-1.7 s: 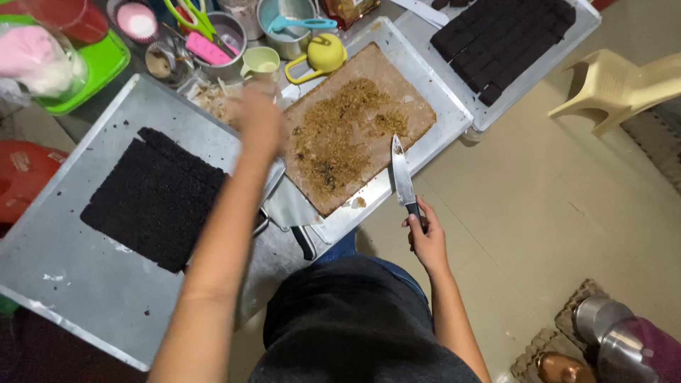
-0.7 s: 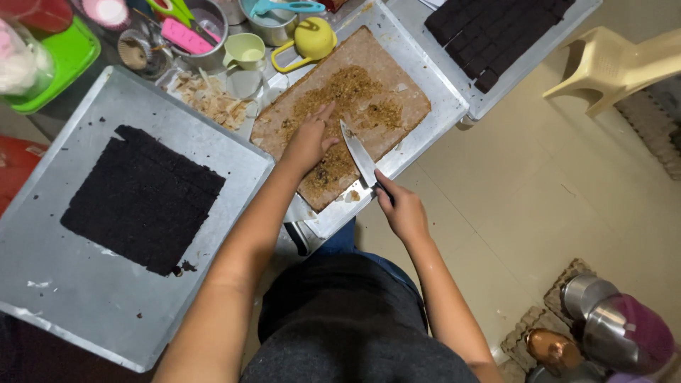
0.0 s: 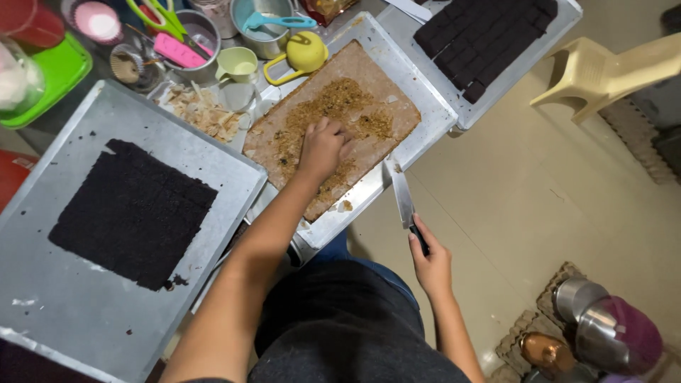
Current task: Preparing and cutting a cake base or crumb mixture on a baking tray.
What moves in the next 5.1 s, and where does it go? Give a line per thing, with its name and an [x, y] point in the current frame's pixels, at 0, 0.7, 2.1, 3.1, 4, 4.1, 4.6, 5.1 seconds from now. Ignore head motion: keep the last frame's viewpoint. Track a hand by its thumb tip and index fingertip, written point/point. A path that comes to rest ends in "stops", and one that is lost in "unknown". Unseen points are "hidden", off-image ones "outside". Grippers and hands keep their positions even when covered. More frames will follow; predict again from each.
kitchen knife with black handle: [405, 206] [426, 207] [426, 206] [391, 201] [360, 169] [362, 169] [364, 168] [361, 178]
left hand: [352, 149]/[352, 140] [345, 143]/[345, 143] [340, 140]/[344, 135] [332, 108]/[334, 102] [333, 130]/[340, 114] [330, 127]/[340, 114] stops
right hand: [411, 235]/[417, 215] [422, 236]/[431, 217] [421, 235]/[430, 217] [397, 233]/[404, 214] [370, 197]/[370, 177] [373, 195]/[374, 176] [375, 196]/[376, 178] [377, 205]/[384, 187]

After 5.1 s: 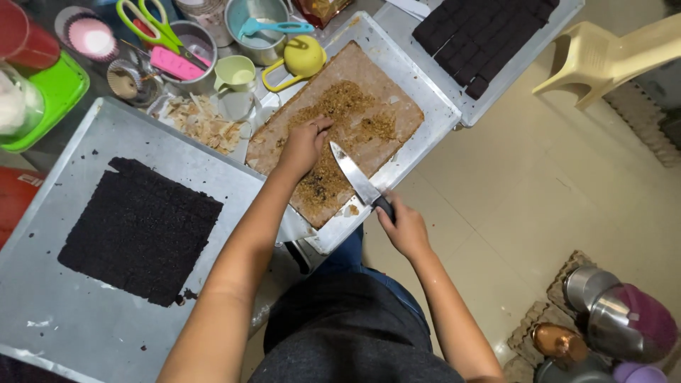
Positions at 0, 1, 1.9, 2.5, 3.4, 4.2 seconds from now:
kitchen knife with black handle: [362, 184] [357, 162] [361, 158] [372, 137] [430, 179] [433, 193]
left hand: [323, 133]/[332, 121] [312, 118]/[317, 105] [314, 122]/[318, 105] [315, 119]/[321, 104] [162, 84]/[171, 88] [358, 135]/[351, 132]
right hand: [380, 210]/[385, 192] [369, 192]/[361, 170] [374, 190]/[366, 167] [381, 172]/[379, 148] [426, 209]/[432, 188] [425, 224]/[434, 203]

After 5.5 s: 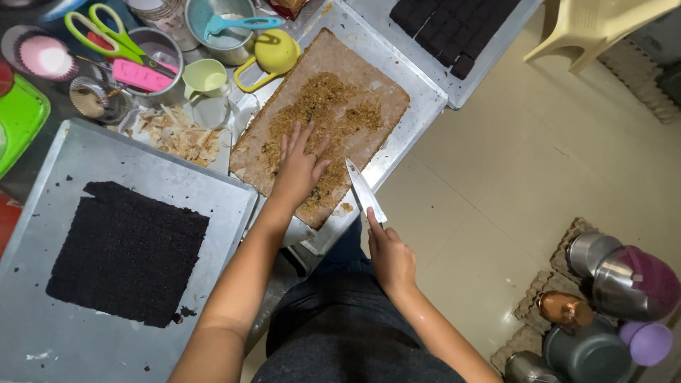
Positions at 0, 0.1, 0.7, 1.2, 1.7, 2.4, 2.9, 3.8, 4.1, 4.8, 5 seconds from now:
kitchen knife with black handle: [368, 201] [367, 197] [366, 197] [364, 196] [387, 207] [417, 212] stops
left hand: [330, 163]/[329, 137] [329, 164]/[330, 138] [329, 165]/[329, 139] [328, 167]/[329, 140] [334, 157]/[333, 141] [341, 140]/[335, 140] [345, 153]/[348, 139] [322, 149]/[322, 147] [333, 152]/[330, 152] [339, 149]/[331, 147] [341, 155]/[336, 152]
right hand: [371, 235]/[369, 210] [368, 230]/[366, 204] [371, 231]/[368, 206] [365, 228]/[364, 205] [388, 243]/[389, 219] [412, 244]/[419, 223] [410, 244]/[416, 223] [408, 237]/[413, 216] stops

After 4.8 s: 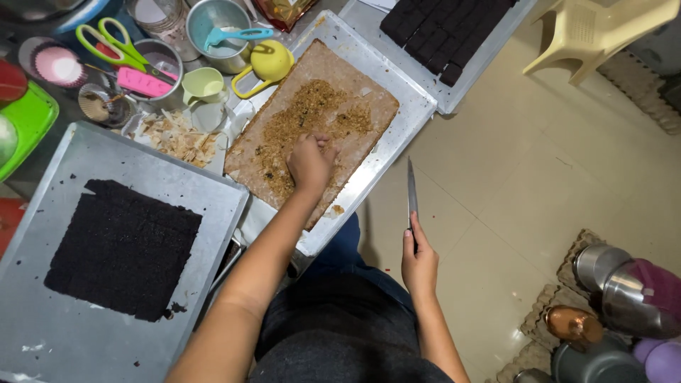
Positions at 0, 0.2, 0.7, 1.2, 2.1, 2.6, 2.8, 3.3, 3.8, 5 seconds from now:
kitchen knife with black handle: [413, 203] [410, 206] [408, 206] [410, 207] [412, 205] [393, 199] [402, 201] [412, 206] [376, 196] [356, 198]
left hand: [337, 148]/[330, 146] [339, 153]/[334, 151] [335, 143]/[332, 146] [338, 153]/[330, 144] [235, 130]/[217, 125] [285, 142]/[264, 133] [348, 163]/[344, 149] [212, 124]/[206, 121] [326, 150]/[338, 142] [331, 144]/[337, 132]
right hand: [407, 232]/[414, 214] [405, 234]/[410, 216] [404, 233]/[409, 213] [406, 232]/[411, 213] [407, 231]/[413, 213] [391, 229]/[397, 208] [399, 231]/[406, 210] [407, 233]/[414, 214] [379, 226]/[379, 206] [353, 227]/[358, 204]

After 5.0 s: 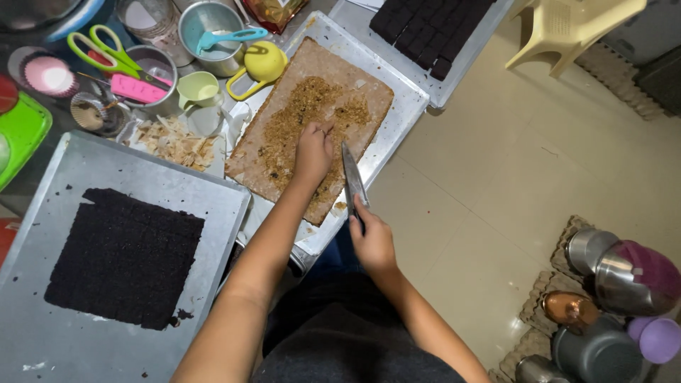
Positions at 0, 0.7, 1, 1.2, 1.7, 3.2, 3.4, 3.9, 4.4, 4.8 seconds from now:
kitchen knife with black handle: [354, 188] [342, 179] [342, 179] [343, 179] [366, 191] [406, 206] [405, 207] [404, 206] [403, 206] [374, 194]
left hand: [326, 137]/[332, 125] [326, 143]/[334, 127] [326, 144]/[334, 128] [326, 146]/[334, 128] [339, 141]/[340, 129] [355, 135]/[350, 130] [343, 152]/[340, 149] [357, 141]/[354, 131] [286, 155]/[285, 154] [139, 140]/[132, 131]
right hand: [353, 217]/[357, 194] [327, 204]/[345, 176] [325, 202]/[343, 174] [329, 200]/[345, 173] [355, 200]/[371, 176] [393, 212]/[411, 190] [391, 212]/[410, 191] [390, 212]/[408, 190] [389, 212]/[407, 191] [365, 221]/[374, 193]

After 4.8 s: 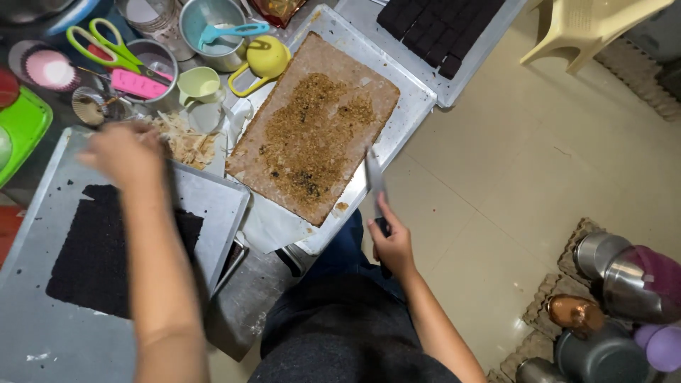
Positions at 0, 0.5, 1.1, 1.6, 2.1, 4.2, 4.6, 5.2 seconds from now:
kitchen knife with black handle: [379, 197] [340, 201] [427, 236] [429, 233] [427, 231] hidden hidden [595, 309]
left hand: [144, 140]/[137, 131] [341, 145]/[344, 140] [364, 152]/[354, 142] [356, 141]/[352, 142] [353, 161]/[346, 158] [354, 151]/[351, 151] [347, 149]/[347, 148] [359, 168]/[354, 159]
right hand: [369, 224]/[378, 195] [328, 219]/[345, 191] [423, 238]/[442, 223] [423, 237]/[441, 221] [421, 235]/[438, 219] unknown

